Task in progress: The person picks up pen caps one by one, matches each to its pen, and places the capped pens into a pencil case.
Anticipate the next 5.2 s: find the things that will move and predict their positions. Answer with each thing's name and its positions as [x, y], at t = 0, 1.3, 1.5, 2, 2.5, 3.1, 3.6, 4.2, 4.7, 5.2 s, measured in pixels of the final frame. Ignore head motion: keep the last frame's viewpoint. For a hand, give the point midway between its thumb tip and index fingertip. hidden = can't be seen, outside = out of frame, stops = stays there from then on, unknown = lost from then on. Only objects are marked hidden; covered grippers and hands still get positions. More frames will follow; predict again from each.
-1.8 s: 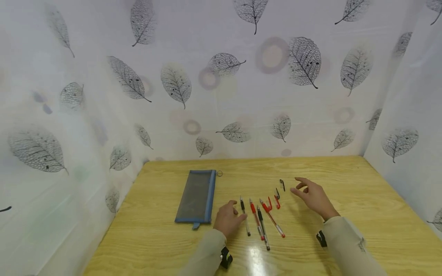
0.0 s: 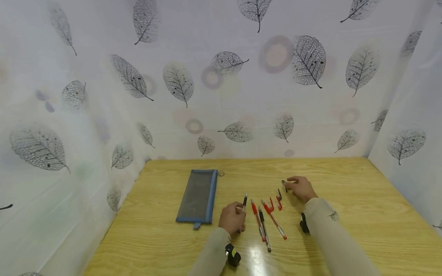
black gel pen: [243, 212] [245, 214] [245, 214] [246, 214] [248, 214] [250, 216] [251, 217] stops
clear pen cap with black clip: [285, 185] [285, 182] [286, 181] [288, 181] [283, 181] [273, 183] [264, 193] [257, 198] [256, 201] [255, 201]
left hand: [245, 211] [248, 212] [248, 212] [249, 212] [251, 214] [253, 215] stops
right hand: [286, 183] [285, 188] [286, 187] [286, 183] [281, 181] [271, 184] [264, 187] [258, 189] [256, 192] [256, 193]

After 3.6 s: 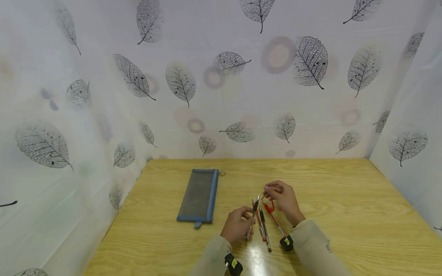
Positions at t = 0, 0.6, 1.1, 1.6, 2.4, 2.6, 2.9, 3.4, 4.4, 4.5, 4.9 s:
black gel pen: [252, 217] [251, 217] [250, 218] [251, 221] [250, 221] [249, 219] [246, 217] [241, 217] [235, 216] stops
clear pen cap with black clip: [264, 193] [258, 198] [257, 200] [256, 201] [256, 200] [256, 198] [253, 197] [247, 197] [240, 200] stops
left hand: [256, 216] [256, 214] [255, 214] [255, 215] [255, 215] [254, 214] [251, 213] [246, 213] [239, 216] stops
right hand: [265, 187] [259, 190] [257, 192] [257, 193] [257, 194] [256, 193] [254, 192] [246, 191] [239, 196] stops

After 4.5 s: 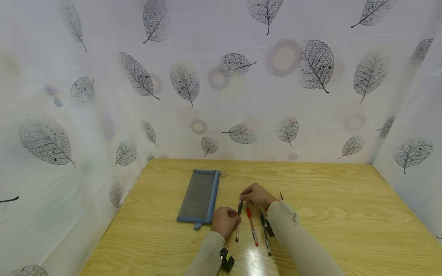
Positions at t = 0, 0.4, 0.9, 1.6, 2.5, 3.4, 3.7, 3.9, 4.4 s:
black gel pen: [239, 220] [240, 220] [245, 210] stops
left hand: [240, 218] [239, 216] [241, 214] [250, 213] [255, 219] [256, 226] [257, 224] [257, 220] [256, 216]
right hand: [241, 198] [242, 197] [247, 195] [259, 190] [280, 188] [282, 191] [282, 191] [283, 192] [282, 195]

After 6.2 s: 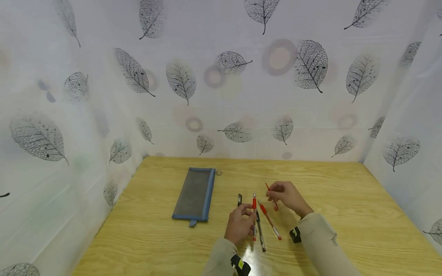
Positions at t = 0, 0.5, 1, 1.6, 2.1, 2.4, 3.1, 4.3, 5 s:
red gel pen: [255, 216] [256, 215] [257, 214] [256, 216] [258, 219] [259, 220] [249, 217] [229, 214] [230, 218]
clear pen cap with red clip: [268, 188] [262, 185] [258, 188] [257, 193] [259, 196] [259, 198] [254, 197] [232, 196] [229, 200]
left hand: [256, 211] [257, 211] [258, 210] [260, 213] [261, 215] [262, 216] [252, 210] [232, 212] [230, 212]
right hand: [267, 193] [267, 183] [260, 183] [257, 188] [259, 193] [259, 195] [253, 192] [232, 192] [231, 193]

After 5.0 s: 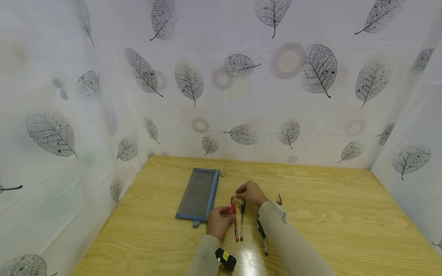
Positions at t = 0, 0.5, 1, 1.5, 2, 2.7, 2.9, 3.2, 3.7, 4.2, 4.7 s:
black gel pen: [262, 234] [262, 234] [262, 234] [264, 233] [267, 233] [264, 232] [262, 231] [261, 231] [262, 227] [262, 225] [261, 223]
left hand: [234, 213] [244, 211] [262, 222] [262, 225] [263, 225] [264, 227] [263, 227] [263, 226] [263, 219] [264, 218] [263, 215]
right hand: [235, 195] [244, 189] [270, 186] [284, 187] [286, 188] [288, 188] [287, 189] [285, 192] [283, 196] [281, 201] [281, 204]

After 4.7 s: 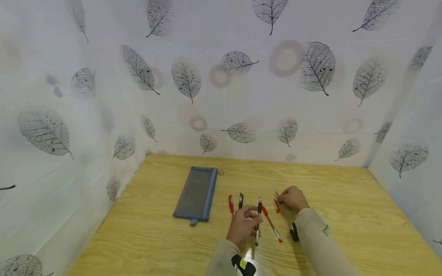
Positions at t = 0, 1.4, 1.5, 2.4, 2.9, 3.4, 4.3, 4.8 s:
clear pen cap with black clip: [278, 195] [270, 192] [270, 192] [264, 198] [263, 200] [264, 202] [262, 205] [261, 205]
right hand: [279, 202] [275, 190] [274, 189] [265, 193] [265, 196] [265, 200] [263, 201] [261, 200]

